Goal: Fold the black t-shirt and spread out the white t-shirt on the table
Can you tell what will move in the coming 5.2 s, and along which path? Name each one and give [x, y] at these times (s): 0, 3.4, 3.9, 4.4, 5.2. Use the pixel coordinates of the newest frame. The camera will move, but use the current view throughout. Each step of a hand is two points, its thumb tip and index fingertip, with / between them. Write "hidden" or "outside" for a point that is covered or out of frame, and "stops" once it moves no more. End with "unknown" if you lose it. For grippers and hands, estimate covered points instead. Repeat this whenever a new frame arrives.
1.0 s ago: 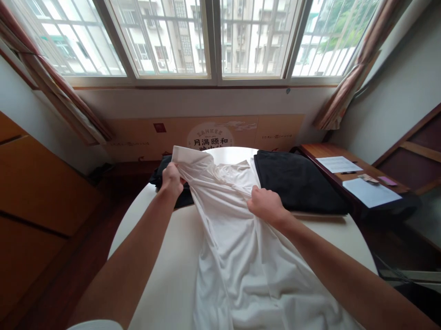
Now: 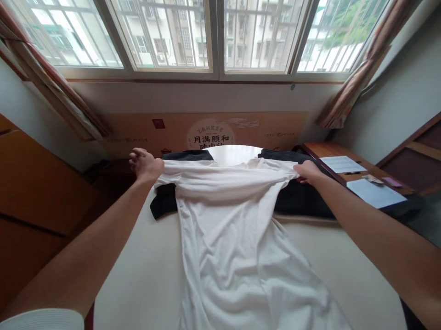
white t-shirt: [231, 234] hidden hidden [240, 257] [230, 234]

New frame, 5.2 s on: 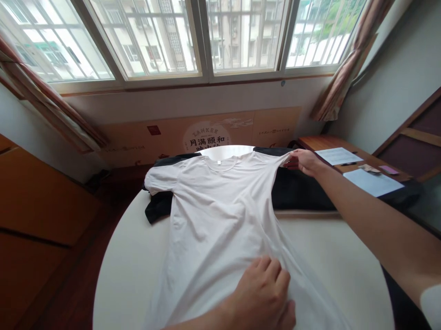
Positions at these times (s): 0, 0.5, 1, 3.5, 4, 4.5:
white t-shirt: [224, 234] [235, 232] [234, 230] [230, 234] [227, 236] [226, 238]
right hand: [290, 154]/[289, 156] [283, 150]/[285, 155] [270, 161]/[273, 160] [227, 214]/[229, 193] [222, 235]/[220, 208] [283, 214]/[276, 209]

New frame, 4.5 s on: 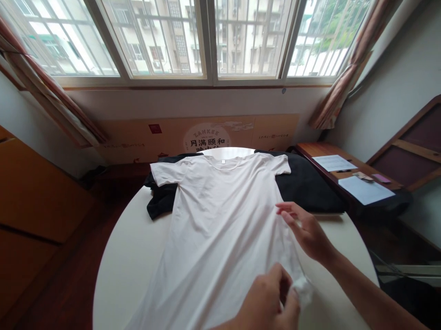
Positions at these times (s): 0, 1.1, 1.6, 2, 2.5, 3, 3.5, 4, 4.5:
left hand: [297, 296]/[289, 294] outside [213, 245]/[210, 252] [193, 244]/[190, 256] [221, 204]/[221, 208] [188, 199]/[182, 194] [179, 196]/[178, 200] [167, 167]/[149, 167] unknown

